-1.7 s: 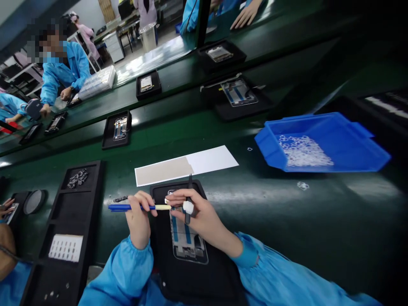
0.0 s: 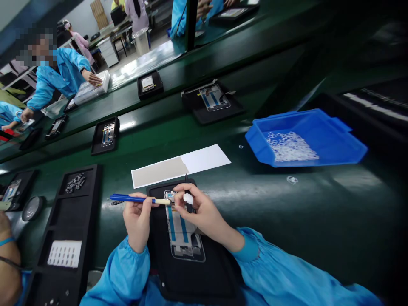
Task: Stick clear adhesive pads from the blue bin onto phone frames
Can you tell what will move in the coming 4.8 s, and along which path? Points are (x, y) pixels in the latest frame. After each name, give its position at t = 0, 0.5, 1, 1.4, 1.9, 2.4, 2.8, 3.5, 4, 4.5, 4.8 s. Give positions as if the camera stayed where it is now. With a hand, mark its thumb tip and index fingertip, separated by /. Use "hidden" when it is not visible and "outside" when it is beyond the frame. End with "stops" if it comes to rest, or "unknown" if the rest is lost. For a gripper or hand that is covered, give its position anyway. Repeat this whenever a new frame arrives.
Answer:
blue pick-up pen with cream tip: (140, 200) (130, 198) (130, 196) (137, 196) (165, 202) (169, 205) (169, 209) (170, 211) (170, 209) (177, 196) (171, 213)
black tweezers with white wrap: (188, 198) (215, 188) (241, 178) (193, 187) (193, 194) stops
tiny black phone component: (171, 202) (134, 198) (132, 196) (164, 203) (182, 202) (183, 201) hidden hidden hidden hidden hidden
left hand: (150, 195)/(144, 198) (126, 189)/(129, 193) (129, 191)/(130, 191) (141, 193)/(136, 192) (174, 203)/(175, 200) (178, 202)/(178, 200) (178, 205)/(180, 205) (179, 206)/(180, 206) (179, 205)/(180, 204) (183, 198)/(182, 196) (180, 207)/(181, 207)

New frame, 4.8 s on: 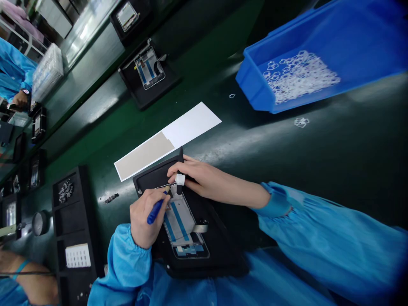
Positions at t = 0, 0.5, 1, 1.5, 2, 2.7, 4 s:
blue pick-up pen with cream tip: (157, 207) (160, 203) (167, 207) (174, 206) (168, 165) (149, 172) (163, 179)
black tweezers with white wrap: (180, 176) (180, 177) (195, 165) (210, 142) (185, 125) (199, 168) (192, 179)
left hand: (166, 197)/(167, 198) (167, 193)/(168, 193) (158, 202)/(164, 192) (164, 202)/(169, 189) (176, 164)/(171, 149) (156, 169)/(160, 170) (166, 182)/(166, 184)
right hand: (180, 178)/(170, 181) (180, 181)/(171, 183) (183, 165)/(175, 166) (195, 139)/(188, 137) (170, 130)/(177, 131) (178, 165)/(190, 172) (174, 179)/(182, 187)

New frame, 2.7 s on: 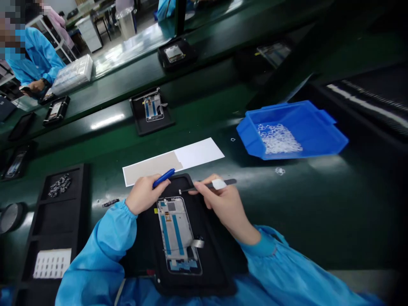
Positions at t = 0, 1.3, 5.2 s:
blue pick-up pen with cream tip: (158, 182) (169, 192) (107, 144)
black tweezers with white wrap: (210, 186) (200, 196) outside
black taped tray with phone frame: (152, 110) (152, 110) (126, 125)
left hand: (166, 181)/(168, 183) (172, 195)/(170, 197) (112, 146)/(106, 143)
right hand: (193, 179)/(199, 189) (184, 192)/(189, 202) (358, 122)/(350, 104)

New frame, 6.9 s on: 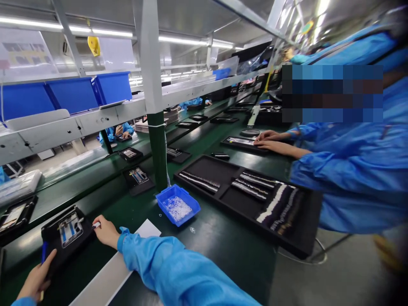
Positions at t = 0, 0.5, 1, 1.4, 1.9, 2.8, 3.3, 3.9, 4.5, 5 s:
blue pick-up pen with cream tip: (43, 263) outside outside outside outside outside outside outside outside outside
black tweezers with white wrap: (96, 225) (145, 220) (151, 257) outside outside outside outside outside outside outside
black taped tray with phone frame: (69, 233) (88, 267) outside outside stops
right hand: (91, 228)/(94, 225) (136, 215)/(134, 218) (141, 257)/(139, 254) outside outside outside outside outside outside outside

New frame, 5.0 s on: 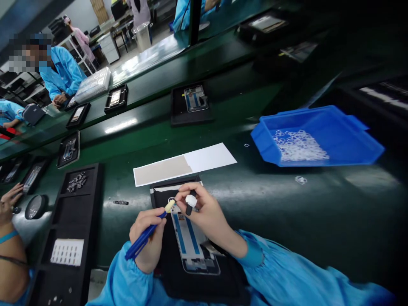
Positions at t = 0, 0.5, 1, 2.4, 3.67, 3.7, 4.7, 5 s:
blue pick-up pen with cream tip: (150, 230) (138, 208) (150, 209) (179, 202) (179, 215) (180, 216) (186, 184) (171, 184)
black tweezers with white wrap: (191, 201) (310, 146) (241, 181) (205, 197) (243, 173) (241, 171) (214, 156) (225, 190)
tiny black phone component: (175, 200) (173, 208) (179, 201) (194, 194) hidden hidden hidden hidden
left hand: (160, 217)/(159, 223) (147, 206)/(137, 201) (159, 206)/(154, 204) (185, 200)/(189, 197) (176, 207)/(183, 199) (177, 208)/(183, 199) (188, 184)/(191, 171) (181, 183)/(181, 186)
right hand: (177, 200)/(180, 192) (266, 149)/(282, 142) (234, 172)/(231, 169) (203, 198)/(193, 196) (230, 165)/(217, 165) (228, 164)/(218, 165) (201, 154)/(209, 159) (206, 183)/(214, 193)

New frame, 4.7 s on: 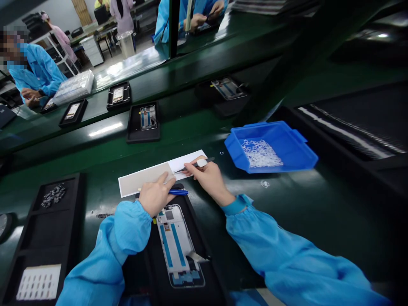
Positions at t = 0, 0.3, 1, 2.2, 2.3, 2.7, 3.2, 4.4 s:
blue pick-up pen with cream tip: (171, 192) (157, 194) (161, 200) (165, 199) (165, 199) (129, 241) (120, 268) (105, 140)
black tweezers with white wrap: (195, 165) (206, 198) (197, 204) (193, 205) (193, 203) (207, 205) (222, 205) (203, 185)
black taped tray with phone frame: (179, 247) (179, 247) (179, 247) (179, 247) (179, 247) (177, 247) (168, 233) (74, 149)
left hand: (173, 192)/(175, 179) (166, 192)/(166, 195) (168, 202)/(166, 208) (170, 203)/(167, 205) (170, 203)/(167, 204) (139, 240)/(139, 227) (125, 250)/(121, 227) (112, 142)/(110, 143)
right hand: (183, 163)/(190, 167) (189, 193)/(196, 202) (182, 200)/(186, 209) (180, 202)/(187, 209) (180, 201)/(187, 208) (188, 199)/(193, 205) (202, 193)/(200, 192) (191, 179)/(188, 180)

